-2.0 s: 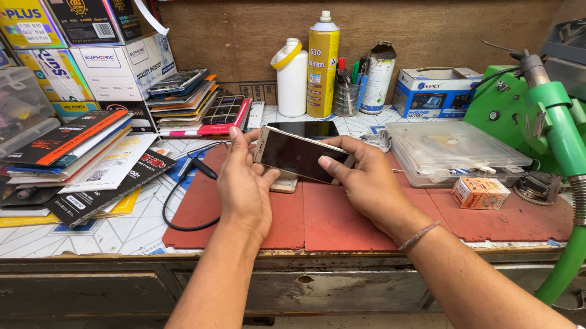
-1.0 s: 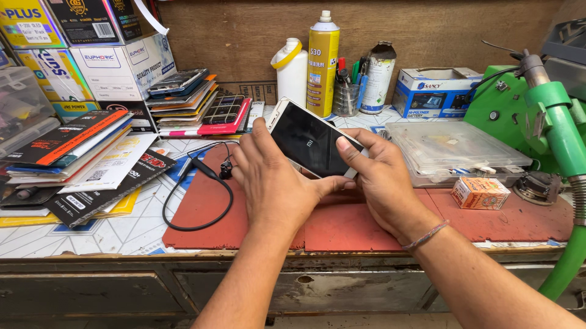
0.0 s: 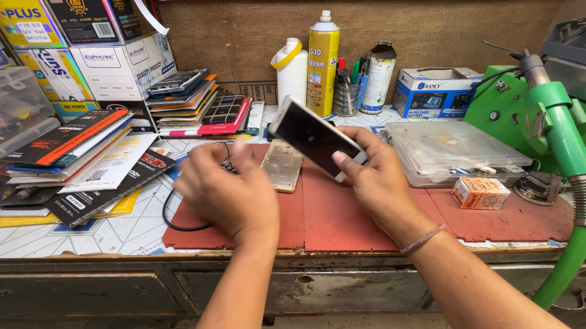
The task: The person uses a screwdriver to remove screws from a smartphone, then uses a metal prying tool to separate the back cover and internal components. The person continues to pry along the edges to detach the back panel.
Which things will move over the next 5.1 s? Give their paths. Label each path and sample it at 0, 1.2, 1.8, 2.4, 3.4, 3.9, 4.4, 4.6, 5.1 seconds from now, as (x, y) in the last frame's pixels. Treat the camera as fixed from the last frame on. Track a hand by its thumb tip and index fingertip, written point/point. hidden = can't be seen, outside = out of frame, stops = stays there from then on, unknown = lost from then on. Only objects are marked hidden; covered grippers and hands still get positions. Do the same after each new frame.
white-edged smartphone with black screen: (316, 139) (311, 152) (318, 161) (337, 167) (337, 172) (350, 178) (348, 177) (346, 176) (341, 171)
curved metal tweezers: hidden (250, 154) (276, 151) (305, 144) (325, 165) (430, 186) (428, 169) (421, 154) (409, 128)
left hand: (246, 142)/(222, 153) (240, 168)/(236, 155) (268, 155)/(263, 139) (306, 160)/(294, 130) (323, 172)/(320, 154) (333, 185)/(328, 164) (337, 182)/(333, 170) (338, 182)/(333, 172) (322, 172)/(321, 164)
right hand: (335, 154)/(331, 136) (332, 163)/(326, 145) (336, 165)/(332, 155) (361, 172)/(352, 162) (355, 160)/(339, 128) (405, 150)/(398, 146) (396, 163)/(393, 164) (398, 150)/(388, 160) (389, 133)/(382, 144)

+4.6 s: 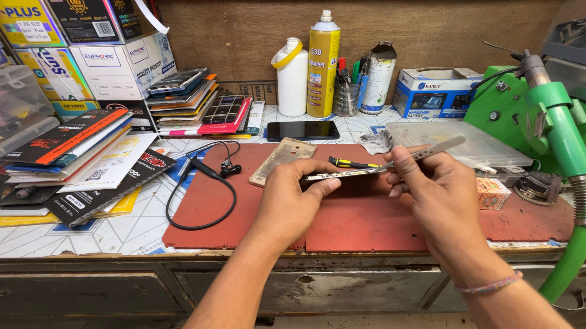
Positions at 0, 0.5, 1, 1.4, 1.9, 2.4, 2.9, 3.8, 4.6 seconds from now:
white-edged smartphone with black screen: (346, 176) (341, 172) (340, 177) (339, 177) (338, 178) stops
curved metal tweezers: (421, 154) (409, 129) (396, 136) (397, 136) (397, 139) (388, 158) (402, 160) (380, 167) (377, 164)
left hand: (338, 182)/(333, 173) (322, 172)/(322, 164) (319, 184)/(317, 171) (320, 183)/(318, 171) (319, 184)/(321, 171) (319, 185)/(321, 170) (318, 184)/(320, 170) (317, 186)/(321, 172) (316, 186)/(327, 169)
right hand: (398, 150)/(388, 161) (389, 134)/(382, 144) (384, 137)/(372, 153) (381, 138)/(371, 152) (375, 142)/(370, 152) (362, 169)/(360, 169) (375, 169)/(371, 167) (354, 178)/(350, 172) (350, 176)/(349, 169)

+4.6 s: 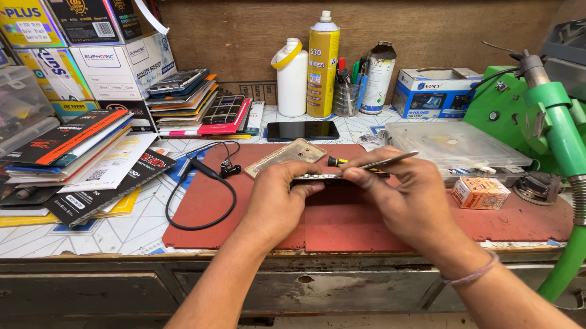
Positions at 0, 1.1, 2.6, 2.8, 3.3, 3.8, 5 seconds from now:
white-edged smartphone with black screen: (335, 179) (317, 184) (331, 185) stops
curved metal tweezers: (377, 164) (359, 178) (375, 172) (399, 164) (395, 171) (392, 169) (385, 172)
left hand: (316, 186)/(327, 169) (315, 190)/(324, 180) stops
right hand: (351, 176)/(350, 169) (335, 188)/(331, 179) (348, 180)/(356, 180) (372, 175)/(374, 174) (363, 181)/(363, 181) (359, 180)/(359, 182) (355, 183)/(353, 183)

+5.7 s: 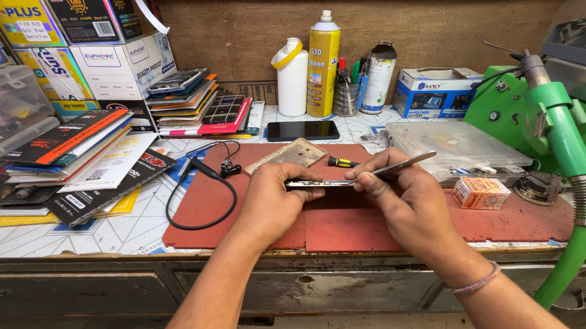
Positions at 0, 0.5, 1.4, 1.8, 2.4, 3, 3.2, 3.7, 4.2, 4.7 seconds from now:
curved metal tweezers: (395, 167) (389, 171) (387, 171) (388, 171) (386, 177) (384, 181) (387, 179) (389, 180) (388, 178) (385, 182)
right hand: (363, 175)/(359, 180) (357, 182)/(357, 182) (354, 182)/(354, 179) (355, 181)/(354, 180) (352, 186)/(353, 183) stops

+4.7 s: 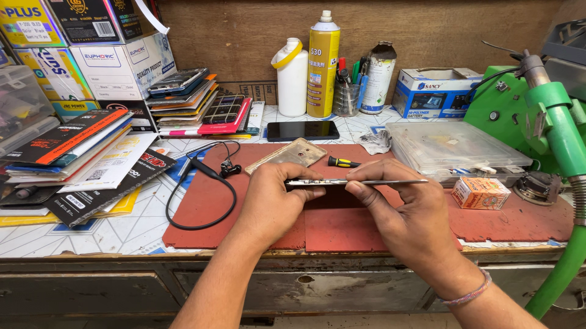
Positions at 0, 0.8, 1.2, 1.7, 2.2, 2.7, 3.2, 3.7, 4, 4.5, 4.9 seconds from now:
curved metal tweezers: (385, 182) (407, 175) (416, 170) (412, 152) (416, 156) (400, 158) (395, 154) (421, 152) (444, 152) (437, 159) (366, 191)
left hand: (319, 192)/(321, 181) (320, 191)/(319, 181) (319, 190)/(319, 181) (319, 191)/(318, 183) (319, 190)/(319, 182) (320, 191)/(318, 183) (318, 191)/(319, 183) (318, 189)/(318, 182) (319, 190)/(318, 181) (306, 198)/(316, 169) (314, 195)/(318, 171)
right hand: (352, 188)/(354, 180) (371, 174)/(374, 171) (379, 172)/(379, 173) (382, 165)/(381, 168) (387, 166)/(381, 169) (372, 168)/(368, 171) (366, 169)/(364, 171) (389, 161)/(386, 165) (414, 156)/(409, 158) (404, 159)/(399, 161) (351, 195)/(348, 168)

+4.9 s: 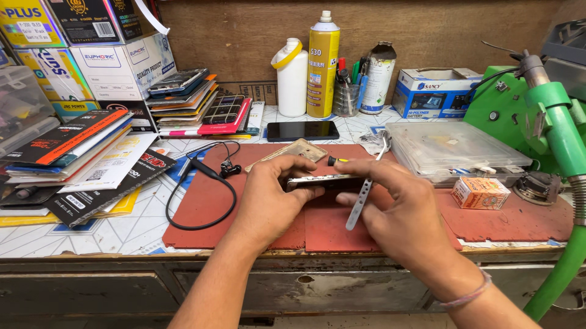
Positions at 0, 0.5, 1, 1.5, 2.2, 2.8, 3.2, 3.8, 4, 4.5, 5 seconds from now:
white-edged smartphone with black screen: (328, 182) (321, 174) (323, 178) (326, 181) (335, 187) (337, 170) (335, 185) stops
curved metal tweezers: (365, 190) (388, 180) (382, 183) (383, 183) (389, 191) (411, 172) (396, 178) (448, 157) (440, 154) (430, 149) (419, 157)
left hand: (313, 194)/(317, 170) (327, 188)/(325, 171) (333, 194)/(329, 178) (334, 196)/(331, 178) (315, 193)/(326, 175) (307, 181)/(309, 169) (316, 193)/(316, 182) (318, 200)/(317, 186) (318, 201)/(317, 185) (314, 197)/(314, 185) (315, 197)/(313, 185)
right hand: (350, 194)/(347, 167) (356, 183)/(360, 162) (357, 189)/(355, 171) (357, 189)/(356, 172) (345, 201)/(359, 161) (379, 176)/(389, 152) (366, 192)/(371, 160) (441, 139)/(420, 119) (424, 147)/(406, 134) (410, 152)/(403, 156) (400, 167)/(395, 166)

